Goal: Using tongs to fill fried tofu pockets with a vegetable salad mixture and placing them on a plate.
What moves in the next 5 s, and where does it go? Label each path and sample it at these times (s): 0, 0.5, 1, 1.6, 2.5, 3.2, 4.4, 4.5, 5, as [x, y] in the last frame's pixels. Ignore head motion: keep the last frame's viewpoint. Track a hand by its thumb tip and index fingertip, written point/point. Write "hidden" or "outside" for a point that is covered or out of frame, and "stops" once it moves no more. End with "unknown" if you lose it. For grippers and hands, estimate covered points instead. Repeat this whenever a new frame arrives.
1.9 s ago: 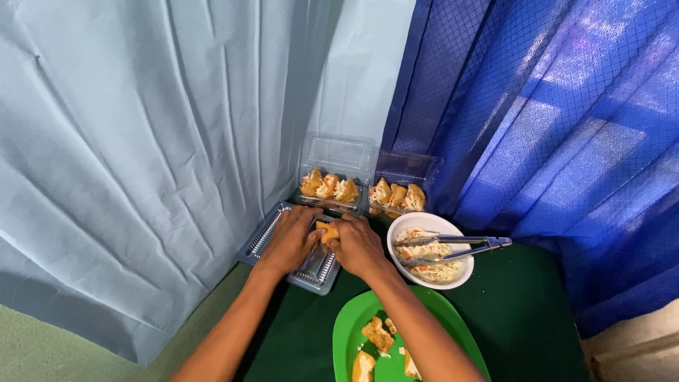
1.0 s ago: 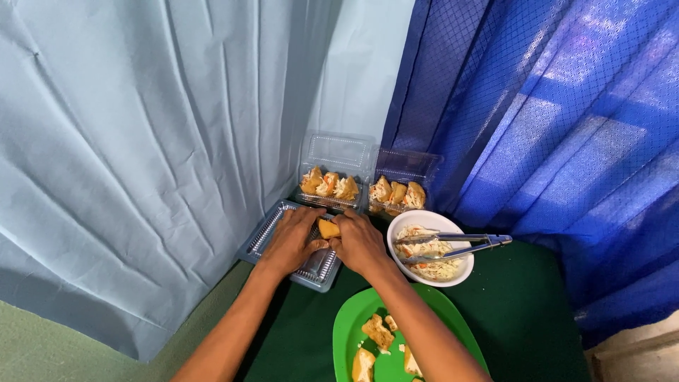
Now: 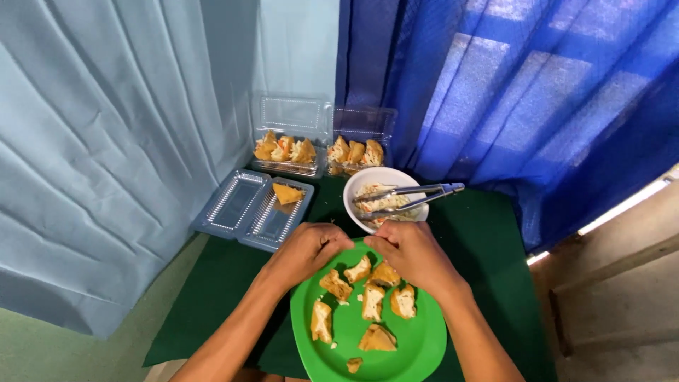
split fried tofu pocket: [373, 302] [373, 302] [373, 302] [373, 302] [373, 302] [373, 302] [357, 283] [358, 281] [357, 267]
fried tofu wedge: [378, 338] [378, 338] [378, 338] [363, 276] [370, 299] [361, 346] stops
oblong fried tofu piece: [321, 322] [321, 322] [321, 322] [321, 322] [321, 322] [321, 322] [331, 299] [330, 295] [314, 302]
left hand: [350, 242]/[348, 250] [347, 245]/[352, 254] [349, 276]/[354, 277] [348, 287]/[347, 286] [323, 311]/[326, 301] [320, 281]/[318, 262] [326, 286]/[325, 282] [326, 284]/[325, 280] [351, 275]/[354, 259]
right hand: [373, 243]/[376, 246] [371, 230]/[388, 258] [367, 247]/[376, 251] [376, 232]/[380, 253] [369, 283]/[368, 285] [373, 280]/[366, 261] [367, 278]/[361, 268] [367, 274]/[361, 265] [364, 259]/[358, 246]

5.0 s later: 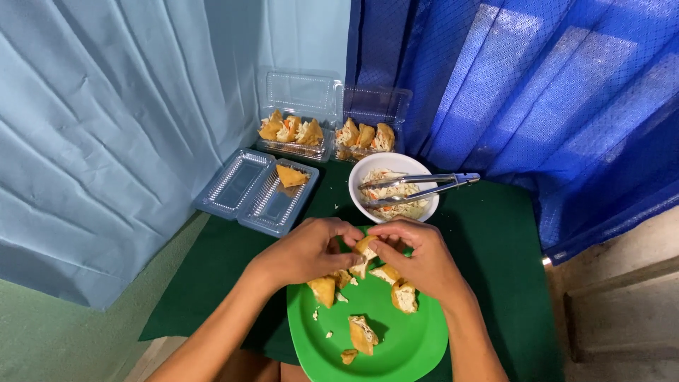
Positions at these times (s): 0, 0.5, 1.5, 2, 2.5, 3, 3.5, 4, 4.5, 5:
split fried tofu pocket: [364, 254] [361, 221] [364, 157] [362, 153] [365, 167] [364, 165] [358, 165] [365, 167] [360, 165] [360, 160]
left hand: [357, 262]/[362, 245] [359, 233]/[358, 211] [365, 174]/[367, 165] [356, 171]/[365, 158] [357, 180]/[364, 166] [357, 179]/[361, 171] [352, 175]/[362, 164] [355, 183]/[364, 169] [359, 165]/[359, 159] [358, 166]/[358, 144]
right hand: [372, 246]/[367, 232] [374, 230]/[375, 206] [360, 172]/[362, 159] [360, 171]/[364, 155] [374, 169]/[370, 152] [364, 167]/[365, 151] [361, 175]/[366, 152] [372, 170]/[367, 162] [366, 175]/[363, 165] [366, 170]/[363, 159]

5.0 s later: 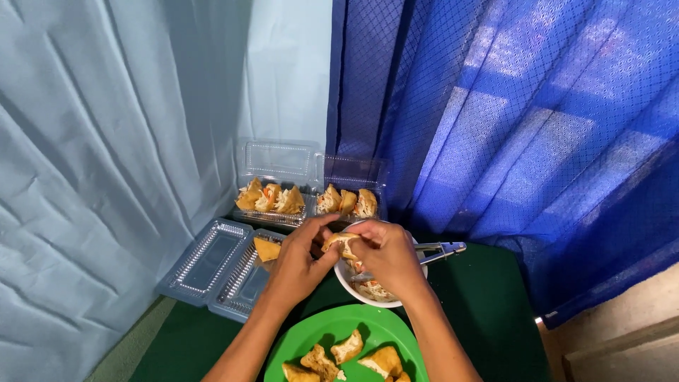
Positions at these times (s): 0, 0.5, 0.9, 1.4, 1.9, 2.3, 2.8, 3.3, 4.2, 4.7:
split fried tofu pocket: [342, 245] [343, 243] [337, 242] [346, 239] [345, 241] [349, 247] [344, 243] [336, 233] stops
metal tongs: [423, 253] [423, 253] [423, 253] [423, 253] [423, 253] [423, 253] [423, 253] [423, 253] [401, 257] [389, 237]
left hand: [339, 244]/[339, 220] [332, 242]/[332, 232] [329, 239]/[332, 228] [345, 250]/[336, 231] [332, 243]/[337, 229] [357, 273]/[344, 217] [350, 267]/[348, 222] [348, 252]/[331, 213] stops
right hand: [348, 245]/[344, 233] [352, 242]/[352, 228] [343, 247]/[343, 237] [352, 241]/[347, 221] [358, 237]/[357, 216] [357, 241]/[357, 222] [353, 241]/[359, 225] [350, 249]/[351, 247] [425, 272]/[421, 242] [380, 236]/[387, 208]

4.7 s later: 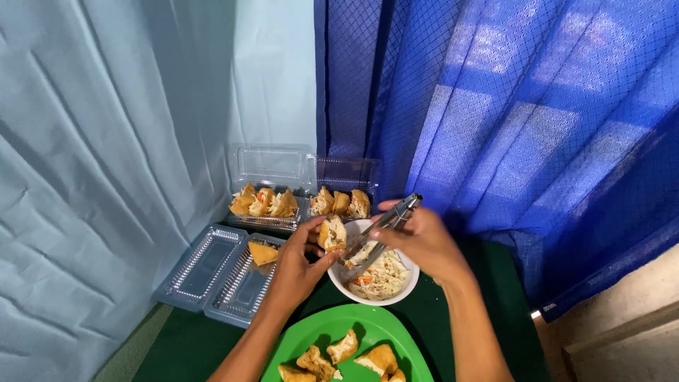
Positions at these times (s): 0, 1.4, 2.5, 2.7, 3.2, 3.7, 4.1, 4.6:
metal tongs: [380, 236] [409, 215] [401, 214] [402, 212] [398, 215] [401, 216] [416, 211] [410, 198]
right hand: [372, 235]/[378, 207] [386, 225]/[407, 204] [382, 220]/[400, 203] [386, 217]/[400, 204] [381, 221]/[395, 208] [385, 222]/[400, 208] [397, 213]/[412, 203] [393, 195]/[407, 189]

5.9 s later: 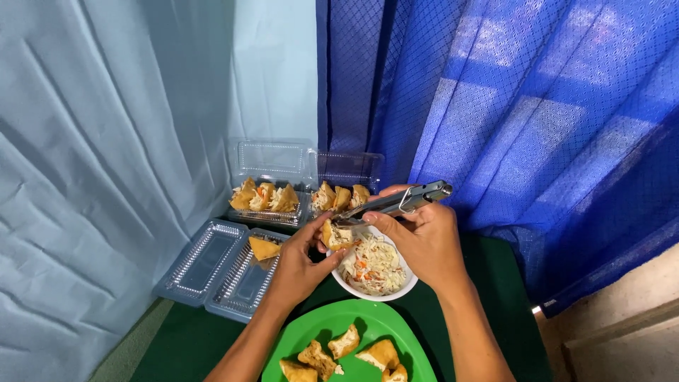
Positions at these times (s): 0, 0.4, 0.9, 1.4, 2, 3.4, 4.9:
metal tongs: [390, 204] [400, 202] [414, 196] [407, 214] [422, 196] [407, 211] [381, 194]
right hand: [364, 215]/[375, 195] [373, 211]/[389, 191] [392, 203]/[410, 182] [390, 218]/[404, 206] [411, 187]/[424, 186] [389, 215]/[407, 206] [359, 195]/[378, 190]

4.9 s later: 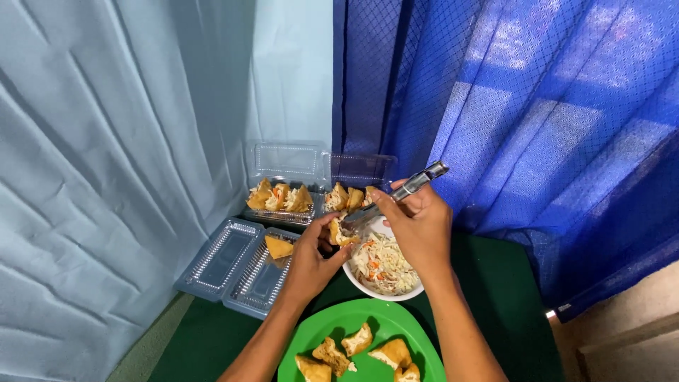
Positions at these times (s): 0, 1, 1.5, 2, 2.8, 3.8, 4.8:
metal tongs: [395, 195] [427, 204] [423, 207] [437, 200] [415, 193] [407, 194] [397, 197]
right hand: [373, 196]/[392, 191] [410, 200]/[428, 196] [407, 208]/[425, 205] [419, 198]/[435, 197] [399, 184]/[415, 182] [385, 194]/[402, 188] [376, 200]/[394, 189]

